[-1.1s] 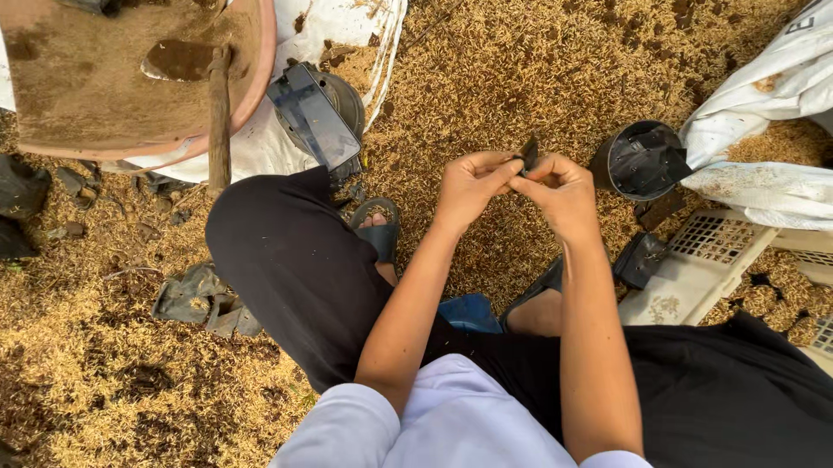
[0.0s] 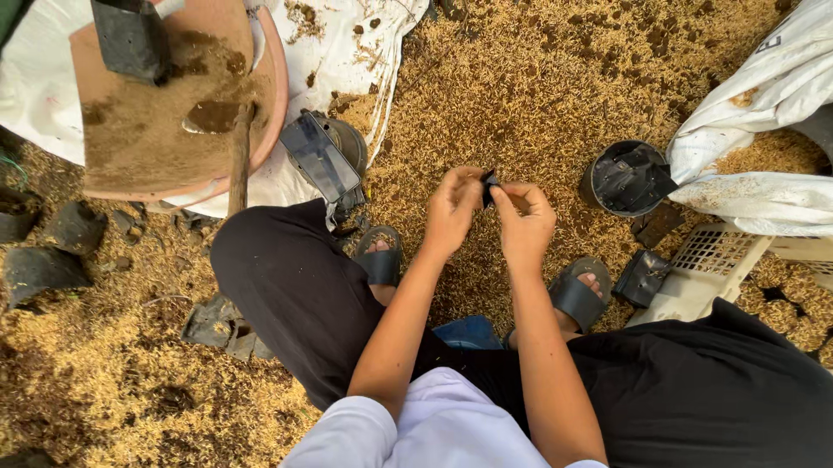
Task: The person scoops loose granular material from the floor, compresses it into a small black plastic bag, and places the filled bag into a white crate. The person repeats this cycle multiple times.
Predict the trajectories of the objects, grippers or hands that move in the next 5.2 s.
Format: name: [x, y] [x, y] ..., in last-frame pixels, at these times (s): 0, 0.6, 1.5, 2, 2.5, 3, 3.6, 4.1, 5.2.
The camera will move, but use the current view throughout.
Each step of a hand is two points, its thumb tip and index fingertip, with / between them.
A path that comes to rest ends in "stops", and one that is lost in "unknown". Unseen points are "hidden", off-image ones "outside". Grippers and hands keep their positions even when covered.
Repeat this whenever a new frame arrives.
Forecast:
small black plastic bag: [488, 189] [498, 178] [500, 202] [502, 201] [500, 199] [511, 199] [495, 203] [488, 207] [471, 243]
left hand: [479, 187]/[481, 176] [466, 186]/[470, 173] [485, 188]/[486, 169] [482, 186]/[491, 161] [485, 187]/[493, 158] [492, 200]/[493, 160] [479, 191]/[488, 172] [469, 196]/[481, 178] [451, 242]/[465, 224]
right hand: [498, 192]/[503, 191] [519, 193]/[527, 187] [519, 197]/[531, 197] [521, 196]/[530, 194] [516, 208]/[527, 183] [518, 195]/[537, 178] [513, 196]/[514, 192] [507, 217]/[509, 210] [476, 244]/[487, 233]

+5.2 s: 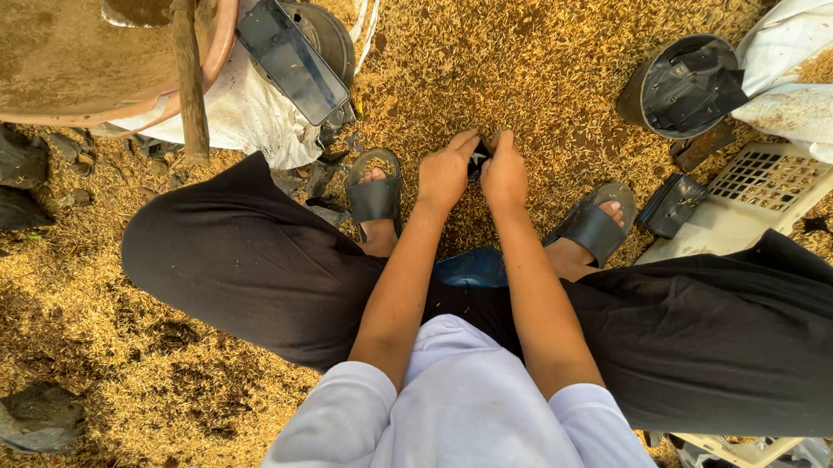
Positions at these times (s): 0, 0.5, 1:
small black plastic bag: [478, 160] [450, 143] [443, 134]
left hand: [456, 160]/[472, 137] [435, 151]/[438, 123] [425, 145]/[430, 116]
right hand: [484, 161]/[497, 148] [503, 139]/[510, 139] [469, 177]/[467, 140]

